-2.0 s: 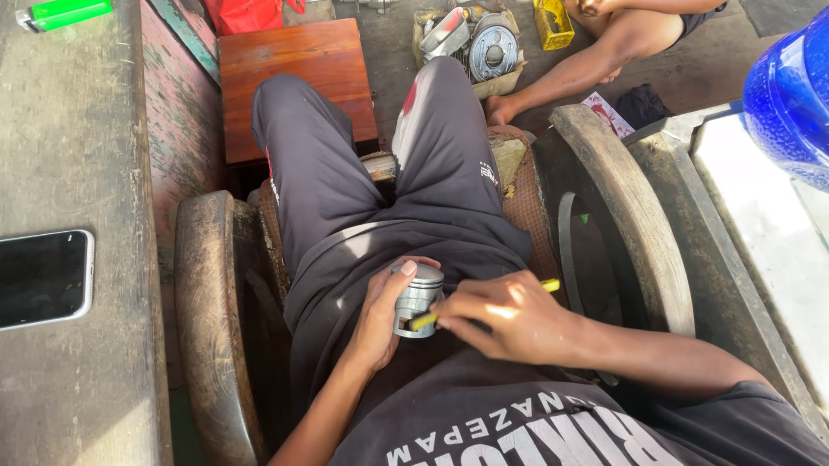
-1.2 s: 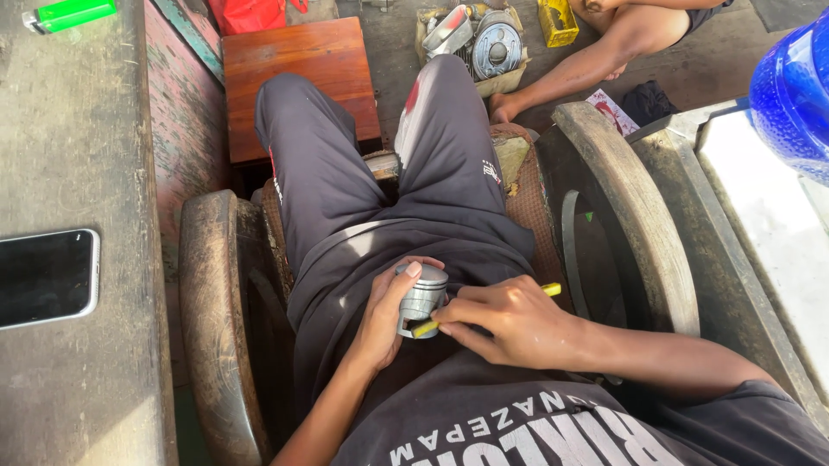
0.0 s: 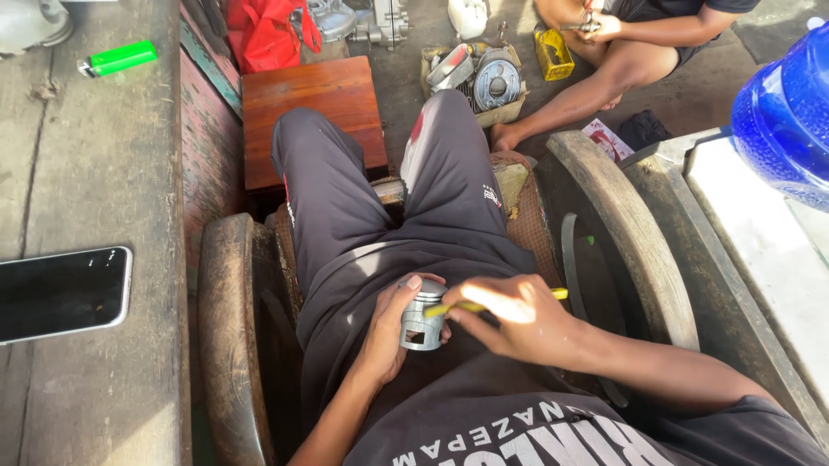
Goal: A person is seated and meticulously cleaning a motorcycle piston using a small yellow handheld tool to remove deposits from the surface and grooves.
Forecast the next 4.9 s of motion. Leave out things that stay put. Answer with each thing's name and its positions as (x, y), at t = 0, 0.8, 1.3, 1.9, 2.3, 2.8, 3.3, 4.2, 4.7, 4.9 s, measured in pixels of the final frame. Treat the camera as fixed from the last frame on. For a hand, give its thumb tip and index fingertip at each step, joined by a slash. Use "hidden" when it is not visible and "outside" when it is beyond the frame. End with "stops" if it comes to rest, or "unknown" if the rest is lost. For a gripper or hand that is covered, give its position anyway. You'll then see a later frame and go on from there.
thin yellow scraping tool: (496, 303) (491, 316) (489, 325) (491, 318) (495, 304) (495, 302) (494, 309) (495, 302) (491, 318) (488, 323)
right hand: (452, 313)/(451, 313) (448, 329)/(443, 324) (448, 332)/(442, 336) (448, 331)/(444, 331) (451, 315)/(445, 311) (452, 307)/(443, 308) (450, 323)/(445, 317) (452, 311)/(448, 306) (449, 331)/(442, 324) (448, 337)/(442, 329)

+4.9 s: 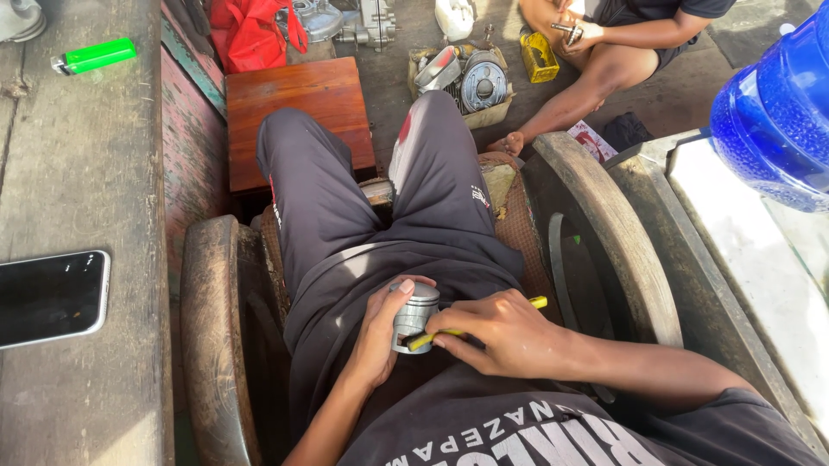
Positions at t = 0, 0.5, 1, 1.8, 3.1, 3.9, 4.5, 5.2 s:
thin yellow scraping tool: (478, 324) (476, 327) (483, 313) (483, 313) (485, 304) (485, 313) (486, 308) (482, 316)
right hand: (438, 338)/(432, 331) (436, 343)/(432, 340) (440, 327)/(435, 318) (441, 327)/(434, 318) (442, 313)/(439, 310) (440, 328)/(435, 319) (443, 323)/(437, 317) (439, 332)/(433, 324)

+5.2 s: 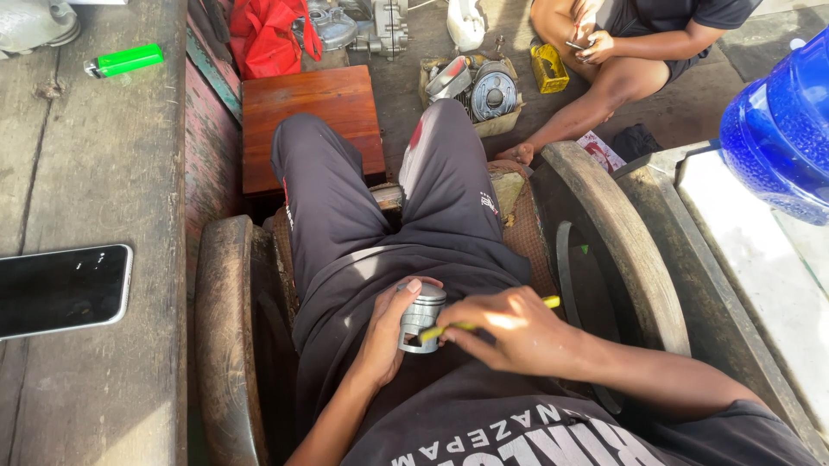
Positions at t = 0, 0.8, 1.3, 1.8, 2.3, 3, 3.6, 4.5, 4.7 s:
right hand: (447, 334)/(441, 325) (450, 325)/(445, 315) (447, 336)/(442, 327) (443, 348)/(435, 342) (442, 353)/(433, 341) (449, 321)/(444, 313) (443, 338)/(434, 326) (442, 351)/(434, 340) (445, 334)/(438, 325)

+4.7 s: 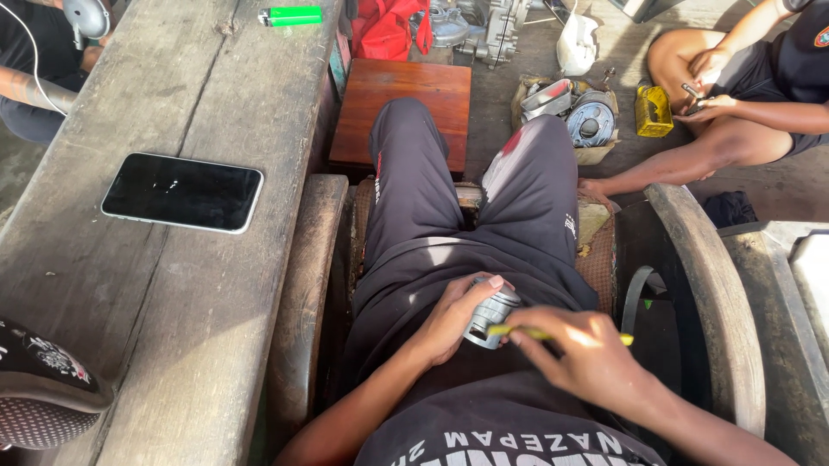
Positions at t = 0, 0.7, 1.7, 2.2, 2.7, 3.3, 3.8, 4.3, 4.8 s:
right hand: (515, 337)/(510, 326) (512, 346)/(504, 334) (514, 337)/(511, 323) (518, 329)/(517, 319) (520, 329)/(517, 321) (521, 326)/(522, 320) (522, 326)/(522, 317) (525, 322)/(524, 314) (518, 334)/(518, 324)

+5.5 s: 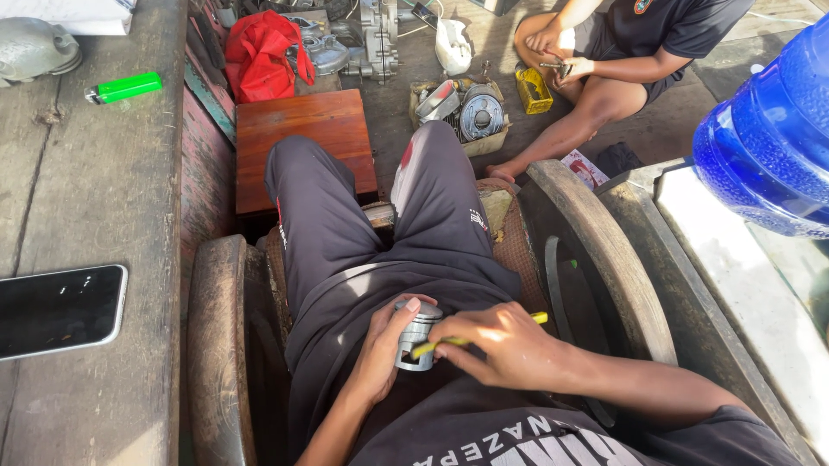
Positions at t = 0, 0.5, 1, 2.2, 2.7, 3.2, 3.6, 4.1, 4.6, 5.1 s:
right hand: (439, 349)/(435, 340) (441, 344)/(436, 333) (440, 342)/(436, 332) (441, 343)/(436, 334) (439, 341)/(436, 333) (440, 347)/(435, 338) (438, 343)/(436, 337) (440, 336)/(438, 328) (442, 332)/(441, 325) (442, 343)/(440, 332)

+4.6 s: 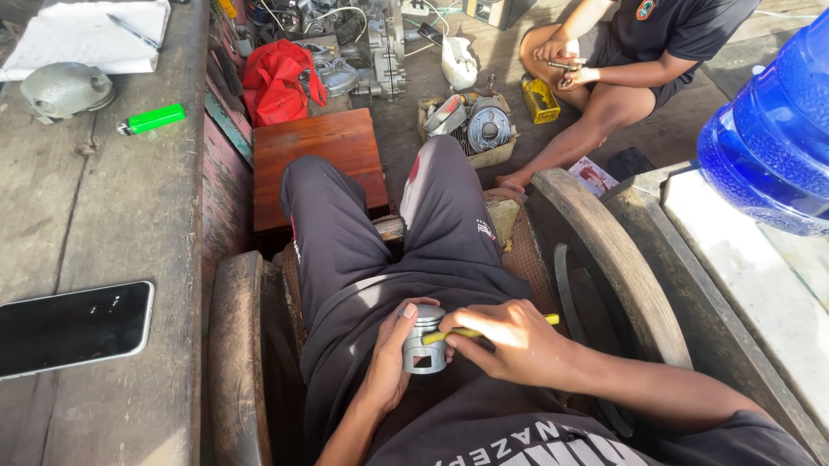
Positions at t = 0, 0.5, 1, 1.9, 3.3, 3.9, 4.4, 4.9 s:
thin yellow scraping tool: (491, 329) (489, 335) (484, 349) (489, 335) (487, 337) (485, 347) (491, 329) (491, 329)
right hand: (448, 340)/(447, 333) (448, 350)/(446, 340) (445, 363)/(442, 361) (448, 348)/(445, 338) (448, 349)/(444, 340) (444, 360)/(439, 357) (447, 339)/(446, 332) (451, 339)/(449, 332)

